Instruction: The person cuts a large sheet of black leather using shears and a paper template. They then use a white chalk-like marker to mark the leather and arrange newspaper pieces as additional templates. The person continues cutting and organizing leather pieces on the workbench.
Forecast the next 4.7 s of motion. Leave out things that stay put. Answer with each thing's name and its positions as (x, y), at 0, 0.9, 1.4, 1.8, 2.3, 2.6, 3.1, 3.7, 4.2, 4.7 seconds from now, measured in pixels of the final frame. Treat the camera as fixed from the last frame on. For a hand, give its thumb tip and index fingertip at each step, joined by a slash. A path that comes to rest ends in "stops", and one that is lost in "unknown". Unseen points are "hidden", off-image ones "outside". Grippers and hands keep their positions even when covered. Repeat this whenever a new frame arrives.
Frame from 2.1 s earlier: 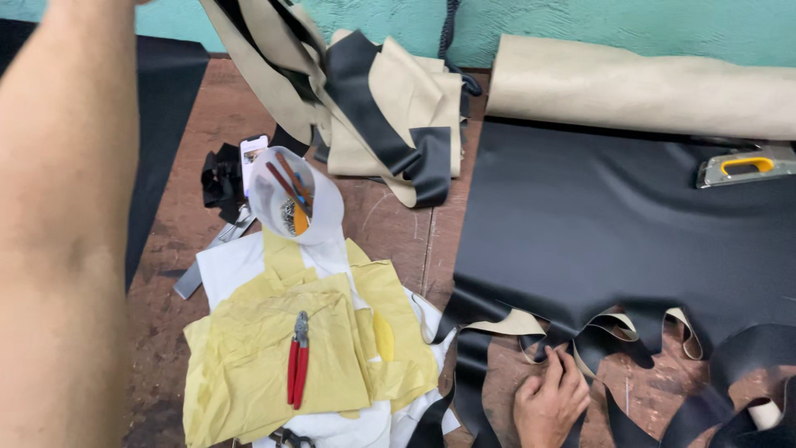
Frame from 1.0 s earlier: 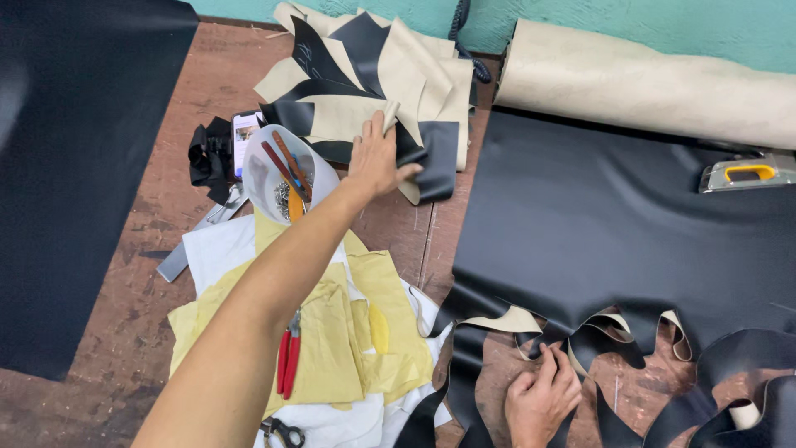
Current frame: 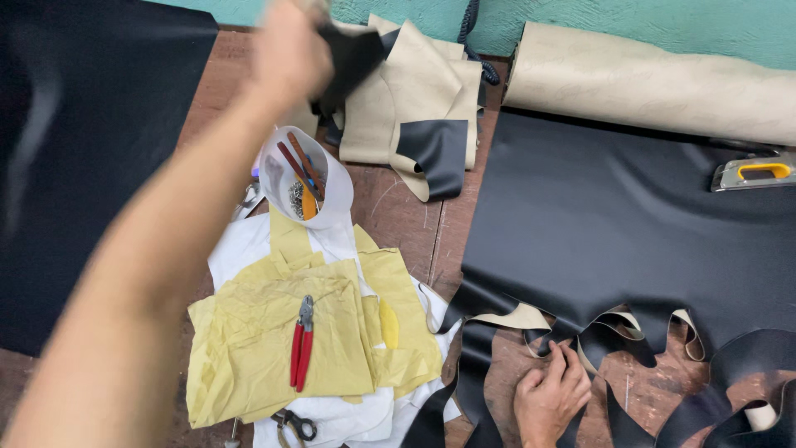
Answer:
bundle of black and beige leather pieces: (336, 62) (361, 66) (323, 114) (287, 160) stops
large folded beige leather piece: (379, 134) (379, 134) (379, 134) (379, 134) (379, 134) (379, 92) (387, 130) (396, 104) (408, 97) (414, 173)
left hand: (308, 38)/(319, 22) (340, 43)/(335, 27) unknown
right hand: (543, 371)/(554, 345) (543, 371)/(555, 345) (544, 370)/(554, 344) (543, 370)/(555, 342) (448, 164)/(459, 140) (413, 108)/(417, 51) (445, 158)/(435, 139) (416, 137)/(408, 86) (437, 133)/(436, 116) (467, 193)/(459, 166)

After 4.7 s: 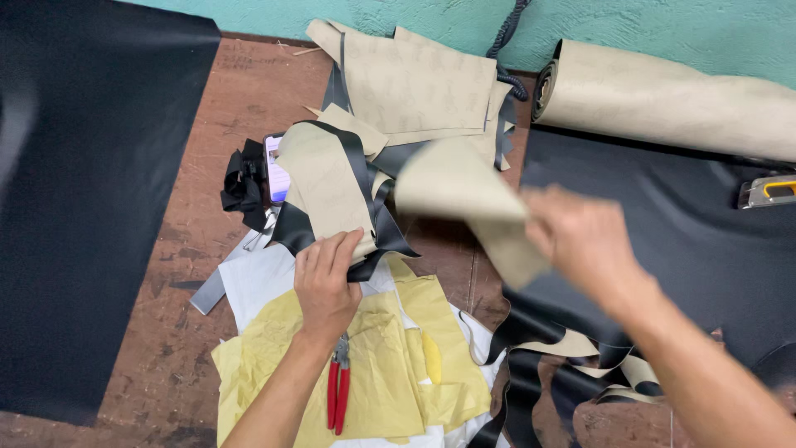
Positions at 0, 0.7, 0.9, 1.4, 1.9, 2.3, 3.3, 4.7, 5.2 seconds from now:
bundle of black and beige leather pieces: (330, 193) (330, 200) (328, 209) (321, 222) (324, 225) (325, 219) (328, 215) (332, 186) (340, 121)
large folded beige leather piece: (473, 205) (481, 277) (481, 277) (481, 277) (481, 277) (481, 277) (481, 277) hidden (436, 127)
beige leather panel with markings: (417, 87) (417, 87) (413, 81) (392, 123) (406, 162) (406, 162) (406, 162) (406, 162) hidden
stack of cut leather panels: (479, 143) (479, 143) (479, 143) (479, 143) (479, 143) (426, 86) (428, 81) (502, 125) (502, 125)
left hand: (341, 276)/(356, 232) (343, 275)/(357, 231) (343, 275)/(357, 230) (347, 277)/(359, 234) (345, 277)/(360, 235) (345, 278)/(362, 237) (346, 278)/(362, 238) (350, 279)/(367, 239) (306, 141)/(332, 104)
right hand: (529, 225)/(520, 198) (466, 180)/(470, 168) (447, 106)/(454, 64) (439, 163)/(423, 146) (413, 188)/(416, 176) (467, 145)/(451, 100) (469, 134)/(469, 95) unknown

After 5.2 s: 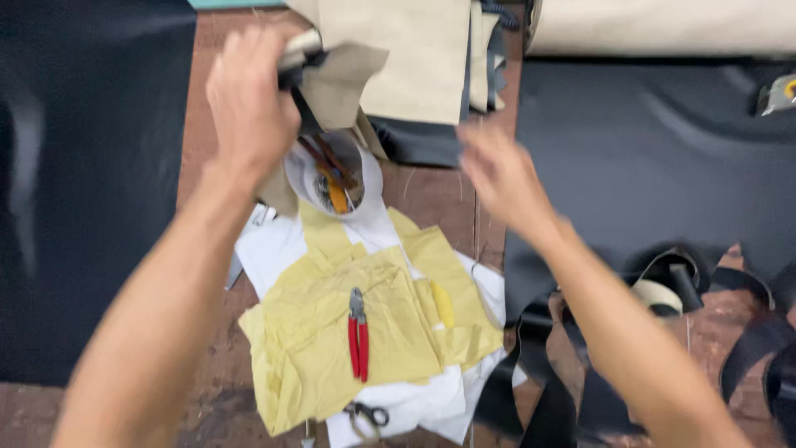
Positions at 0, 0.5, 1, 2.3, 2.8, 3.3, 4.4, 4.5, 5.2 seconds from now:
bundle of black and beige leather pieces: (323, 81) outside (362, 72) (362, 72) hidden hidden hidden hidden hidden
left hand: (272, 91)/(289, 46) (394, 42)/outside (600, 339)/(600, 288) (699, 424)/(688, 394) outside outside outside outside outside
right hand: (465, 158)/(460, 126) (657, 373)/(655, 352) outside outside outside outside outside outside outside

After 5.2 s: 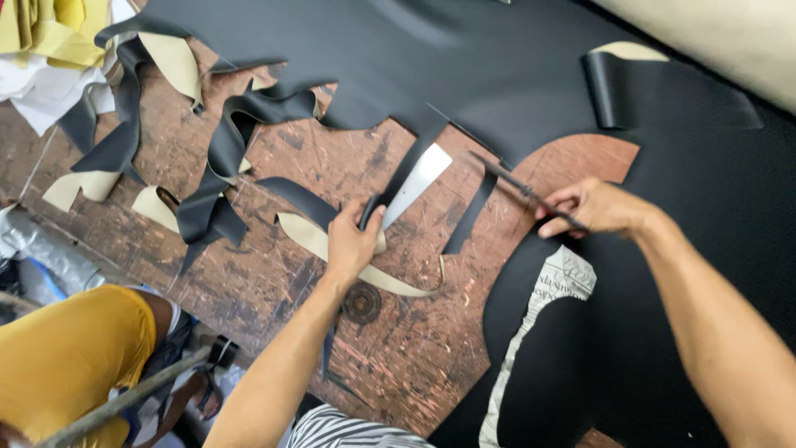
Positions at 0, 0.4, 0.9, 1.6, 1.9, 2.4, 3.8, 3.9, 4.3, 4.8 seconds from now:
red and black handled shears: (529, 195) (464, 153) (404, 115) (306, 76) (284, 73) (255, 64) outside outside outside (386, 246)
tangle of leather offcut strips: (226, 156) (226, 156) (226, 156) (252, 134) (255, 135) (243, 150) (223, 152) (220, 152) (212, 150) (232, 227)
left hand: (381, 209)/(374, 200) (387, 217)/(386, 207) (431, 265)/(437, 263) (288, 127)/(281, 119) (251, 150)/(247, 138) (241, 144)/(231, 129) (192, 65)/(168, 37) (192, 64)/(169, 37) (191, 63)/(173, 37) (243, 283)/(247, 239)
right hand: (543, 234)/(539, 220) (490, 202)/(489, 188) (447, 173)/(450, 167) (369, 141)/(376, 138) (352, 136)/(360, 133) (329, 129)/(339, 126) (186, 48)/(213, 56) (182, 43)/(208, 48) (192, 65)/(207, 58) (415, 298)/(423, 279)

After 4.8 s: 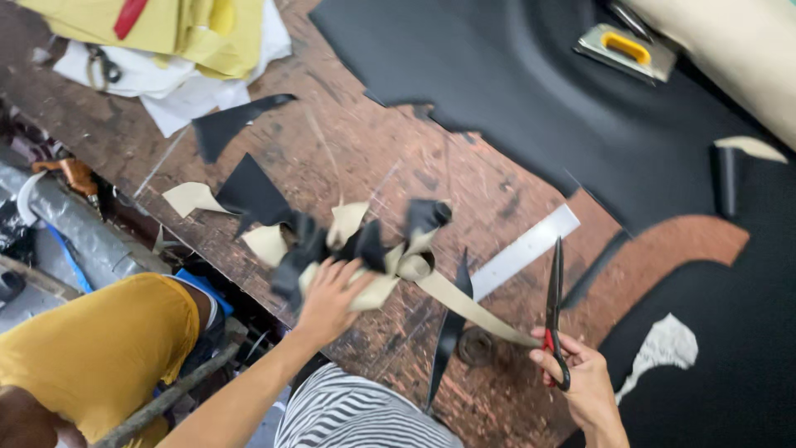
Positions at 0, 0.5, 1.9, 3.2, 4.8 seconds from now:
red and black handled shears: (553, 317) (571, 347) (595, 276) outside outside
tangle of leather offcut strips: (348, 255) (220, 308) hidden hidden hidden
long curved leather strip: (473, 311) (473, 311) (281, 243) hidden hidden
left hand: (352, 311)/(366, 271) (248, 321)/(221, 312) (241, 249)/(229, 245) outside/(618, 411) outside/(610, 398)
right hand: (532, 353)/(534, 332) (542, 367)/(560, 361) (564, 303)/(603, 295) outside outside

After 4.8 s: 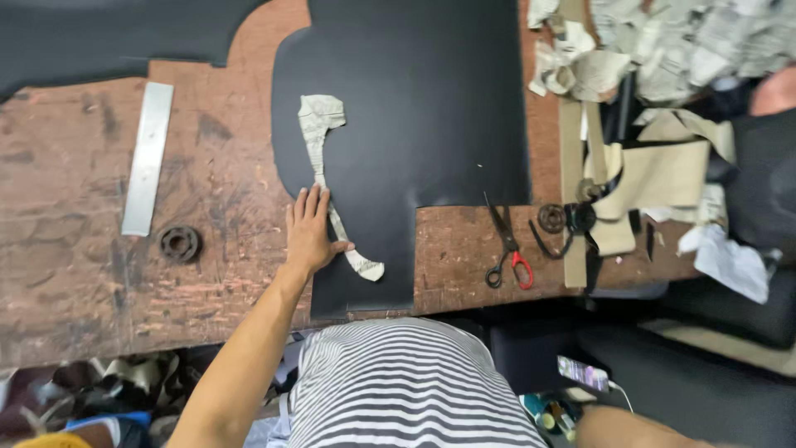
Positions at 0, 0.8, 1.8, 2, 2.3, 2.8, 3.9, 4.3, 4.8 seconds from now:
long narrow newspaper template: (320, 177) (327, 172) (336, 167) stops
small folded black leather piece: (619, 118) (619, 118) (619, 118) (619, 118) (618, 103) (661, 122) (473, 232) (450, 228) (441, 221)
long cardboard strip: (572, 168) (572, 168) (572, 168) (572, 168) (572, 168) (572, 168) (572, 168) (572, 168) (543, 118)
long cardboard strip: (595, 137) (595, 137) (595, 137) (595, 137) (595, 137) (595, 137) (595, 137) (583, 117) (575, 80)
left hand: (350, 248)/(324, 189) (359, 216)/(337, 193) (351, 224)/(330, 201) (351, 224)/(331, 201) (355, 220)/(333, 198) (357, 218)/(335, 197) (467, 228)/(457, 237) (443, 228)/(439, 230) (433, 223)/(429, 229)
right hand: outside/(674, 439) (613, 130)/(618, 120) unknown

